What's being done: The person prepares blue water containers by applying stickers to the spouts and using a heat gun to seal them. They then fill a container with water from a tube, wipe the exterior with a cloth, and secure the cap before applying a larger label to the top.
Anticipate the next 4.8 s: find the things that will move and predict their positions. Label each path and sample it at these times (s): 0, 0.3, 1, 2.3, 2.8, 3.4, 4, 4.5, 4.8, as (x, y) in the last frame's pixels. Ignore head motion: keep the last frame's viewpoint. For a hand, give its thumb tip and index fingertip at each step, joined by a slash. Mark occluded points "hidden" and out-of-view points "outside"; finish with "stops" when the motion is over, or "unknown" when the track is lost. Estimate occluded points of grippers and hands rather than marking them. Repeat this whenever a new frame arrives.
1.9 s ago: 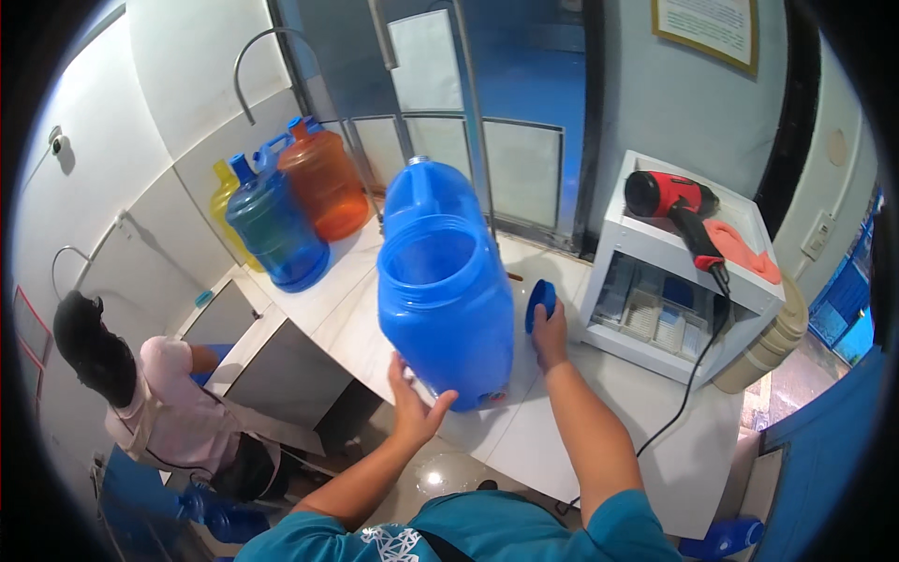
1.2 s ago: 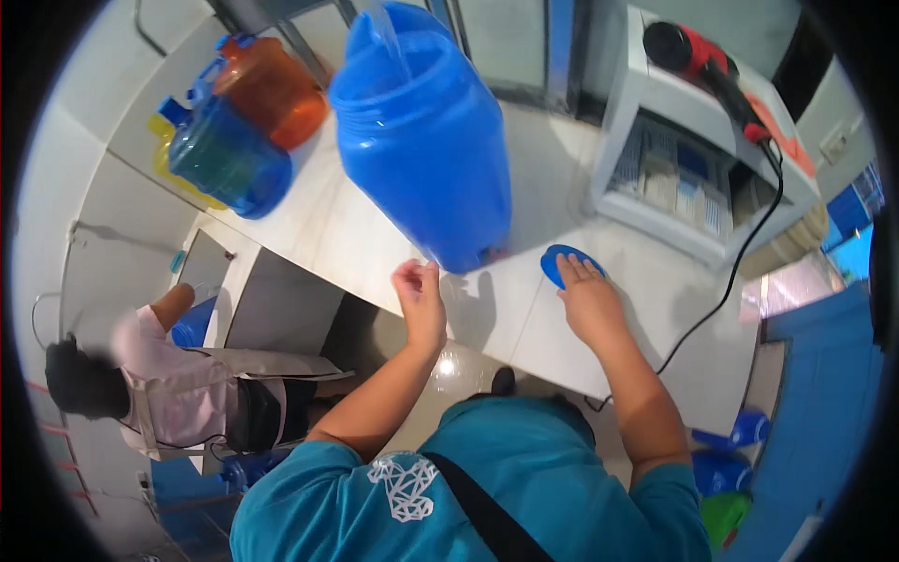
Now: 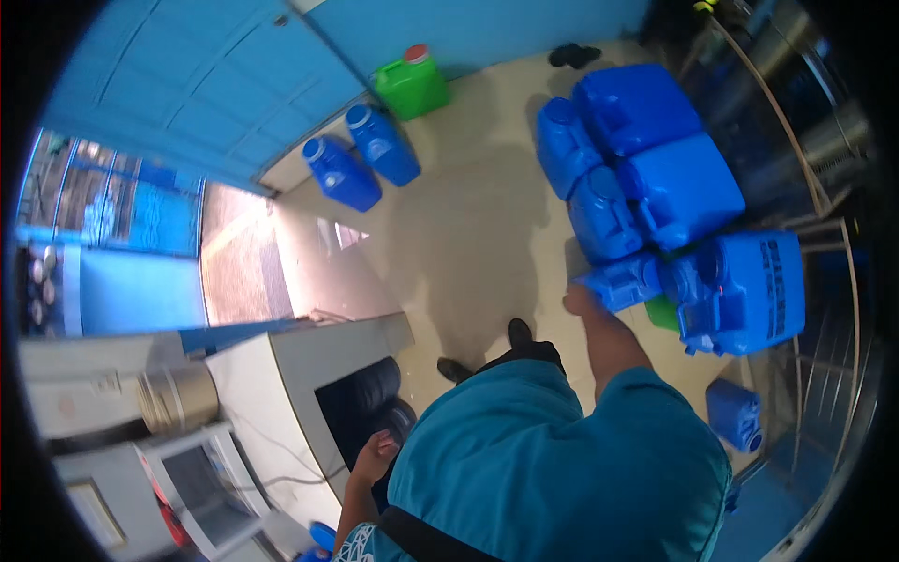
dark blue water container: (635, 110) (635, 110) (635, 110) (635, 110) (627, 89) outside (297, 174) (227, 397) (189, 419)
dark blue round lid: hidden hidden hidden hidden hidden (533, 13) (396, 100) (312, 238) (337, 234)
left hand: (395, 444)/(387, 430) (383, 391)/(379, 380) (382, 193)/(384, 185) (559, 123)/(572, 126) (598, 95)/(604, 86) outside (399, 96)/(378, 80) (278, 250)/(259, 248) (258, 313)/(232, 307)
right hand: (564, 296)/(567, 292) (606, 300)/(609, 300) (550, 273)/(559, 273) (555, 262)/(558, 271) (529, 263)/(530, 272) (577, 37)/(570, 49) (372, 72)/(369, 71) (300, 229)/(296, 218) (325, 222)/(324, 214)

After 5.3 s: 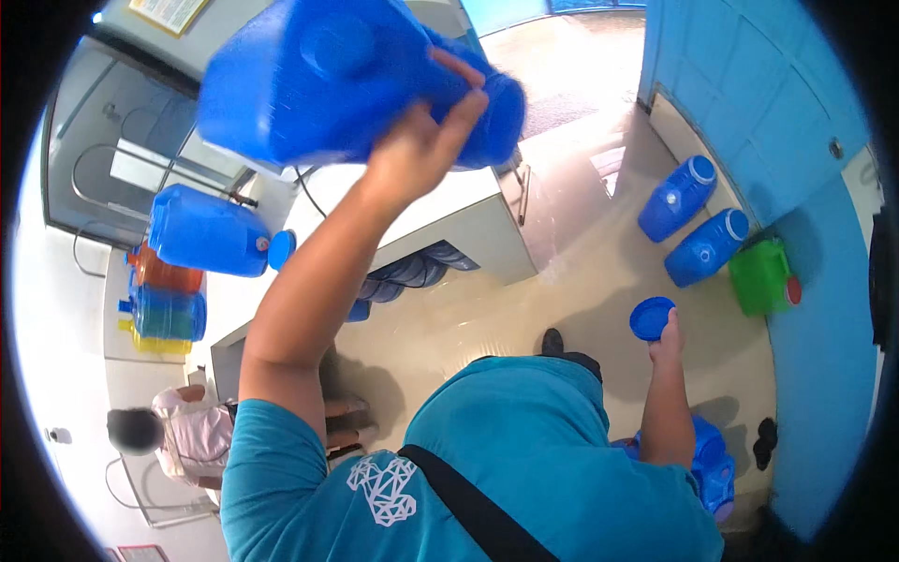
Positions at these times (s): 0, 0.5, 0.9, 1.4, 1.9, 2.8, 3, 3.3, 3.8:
dark blue water container: (344, 84) (338, 124) (322, 117) (290, 138) (290, 129) (295, 127) (303, 116) stops
dark blue round lid: (652, 319) (618, 190) (586, 48) (328, 17) (334, 16) (291, 32) stops
left hand: (477, 99)/(470, 78) (301, 22)/(320, 30) (292, 91)/(306, 74) (275, 98)/(263, 64) (301, 208)/(272, 117) (311, 141)/(313, 137) (321, 124)/(323, 117) (335, 115)/(338, 107) (337, 111)/(341, 110)
right hand: (674, 307)/(666, 307) (642, 180)/(638, 175) (612, 53)/(610, 31) (322, 30)/(313, 16) outside (290, 185)/(319, 87) (296, 173)/(336, 74) stops

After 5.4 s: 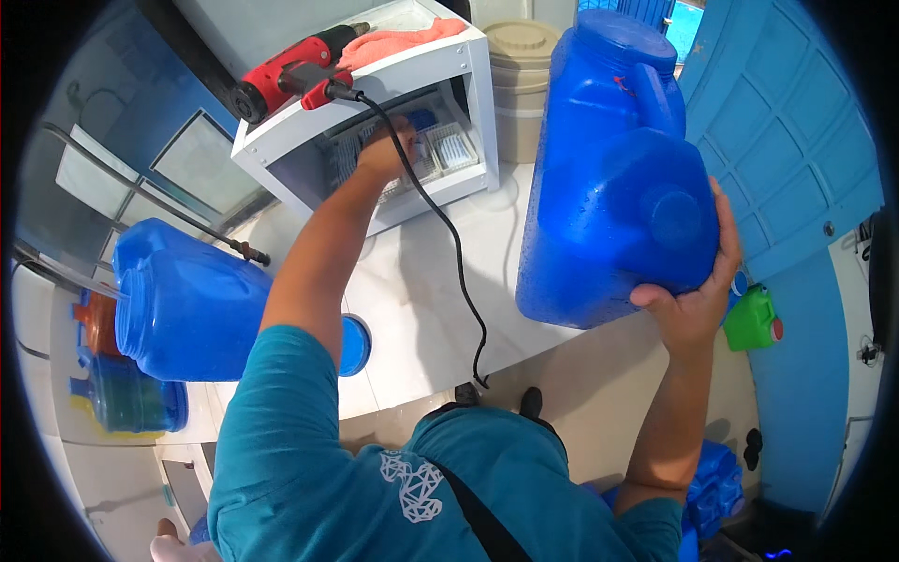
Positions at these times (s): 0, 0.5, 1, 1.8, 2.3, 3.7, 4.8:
dark blue water container: (615, 185) (638, 199) (638, 199) (648, 237) (631, 208) stops
dark blue round lid: (625, 37) (641, 44) (641, 44) (644, 45) (637, 42) stops
red and black heat gun: (295, 72) (295, 72) (295, 72) (295, 72) (295, 72) outside (762, 380)
blue-printed plastic seal sleeve: hidden (395, 235) (630, 287) (770, 246) (706, 215) (768, 313) (708, 231)
left hand: (413, 148)/(417, 137) (389, 241)/(387, 215) (604, 366)/(606, 307) (683, 249)/(719, 156) (632, 247)/(616, 77) (414, 90)/(318, 34) (667, 234)/(731, 138)
right hand: (635, 311)/(719, 192) (657, 286)/(765, 199) (663, 310)/(666, 288) (759, 276)/(764, 275) (693, 240)/(724, 226) (666, 415)/(778, 348) (722, 428)/(736, 405)

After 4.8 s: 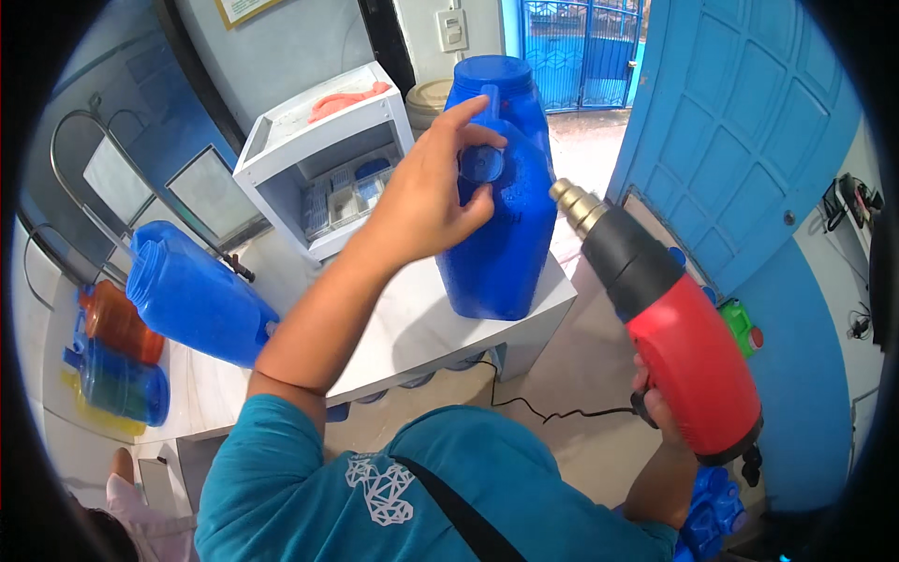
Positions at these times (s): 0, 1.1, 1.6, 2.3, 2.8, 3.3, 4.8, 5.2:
dark blue water container: (503, 211) (503, 211) (503, 211) (503, 211) (503, 211) (503, 211) (479, 201) (498, 187)
dark blue round lid: (493, 73) (493, 73) (493, 73) (493, 73) (493, 73) (493, 73) (447, 142) (483, 132)
red and black heat gun: (674, 330) (633, 311) (667, 318) (571, 315) (274, 109) (295, 101) stops
blue-printed plastic seal sleeve: (482, 163) (481, 165) (481, 165) (481, 165) (481, 165) (481, 165) hidden (508, 58)
left hand: (485, 188)/(483, 100) (413, 174)/(435, 86) (484, 195)/(529, 132) (269, 174)/(239, 144) (269, 353)/(251, 333) (301, 420)/(290, 401) (426, 368)/(434, 329) (341, 336)/(341, 324)
right hand: (637, 386)/(647, 358) (595, 374)/(602, 347) (653, 385)/(639, 350) (550, 393)/(535, 360) (271, 147)/(282, 137) (290, 102)/(304, 89) (523, 109)/(502, 100) (510, 90)/(492, 81)

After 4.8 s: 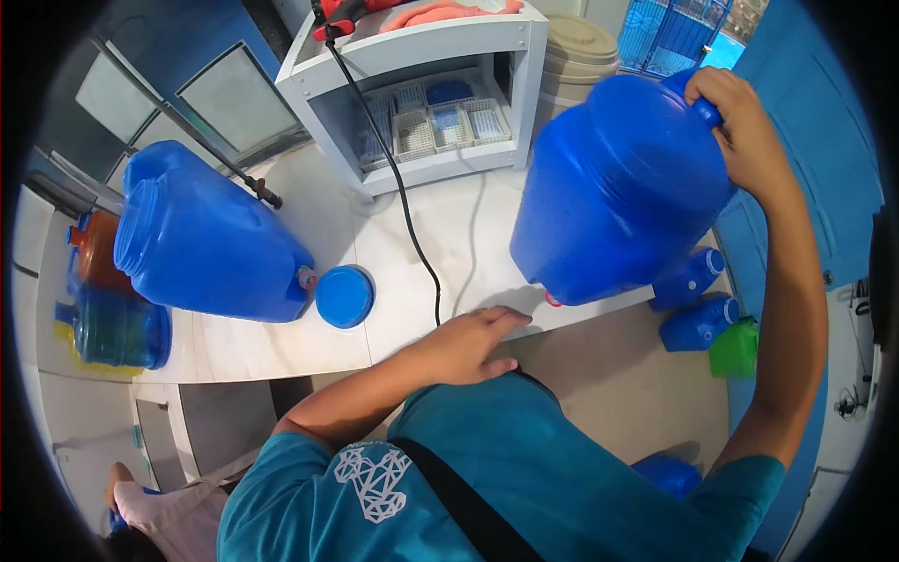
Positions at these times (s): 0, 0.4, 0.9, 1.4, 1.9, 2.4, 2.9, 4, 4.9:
dark blue water container: (618, 190) (635, 175) (614, 187) stops
dark blue round lid: (653, 133) (699, 146) (685, 142) stops
white printed plastic seal sleeve: hidden hidden hidden hidden (489, 123) (411, 257) (373, 264) (114, 288) (124, 247)
left hand: (512, 365)/(528, 320) (415, 315)/(415, 298) (481, 135)/(481, 131) (478, 118)/(473, 122) (484, 135)/(480, 123) (400, 253)/(390, 246) (357, 270)/(353, 266) (113, 308)/(108, 281) (125, 256)/(125, 243)
right hand: (715, 122)/(703, 103) (696, 85)/(680, 64) (734, 274)/(732, 263) (605, 467)/(603, 466) (560, 374)/(562, 351) (416, 250)/(434, 246) (378, 257)/(371, 251) (267, 199)/(271, 203) (245, 151)/(226, 188)

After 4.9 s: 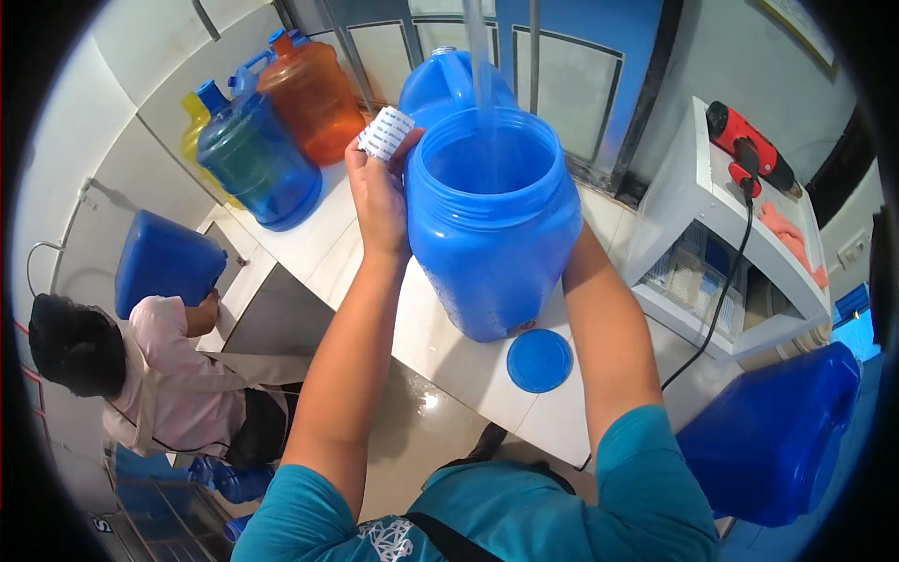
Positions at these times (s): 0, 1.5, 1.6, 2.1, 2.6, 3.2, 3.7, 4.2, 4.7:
light blue open water container: (489, 204) (471, 214) stops
red and black heat gun: (749, 149) (639, 543) outside outside outside (680, 550) (672, 557) outside (763, 445)
white printed plastic seal sleeve: (385, 133) (599, 441) (618, 474) (688, 485) (691, 482) (686, 481) (688, 484) (688, 484) hidden
left hand: (376, 144)/(378, 125) (579, 423)/(580, 413) (605, 456)/(603, 447) (682, 470)/(673, 461) (669, 476)/(679, 453) (665, 474)/(675, 451) (663, 476)/(671, 459) (620, 490)/(622, 481) (528, 397)/(530, 388)
right hand: (549, 153)/(497, 162) outside/(650, 545) outside outside outside outside/(667, 560) outside outside (715, 516)/(707, 479)

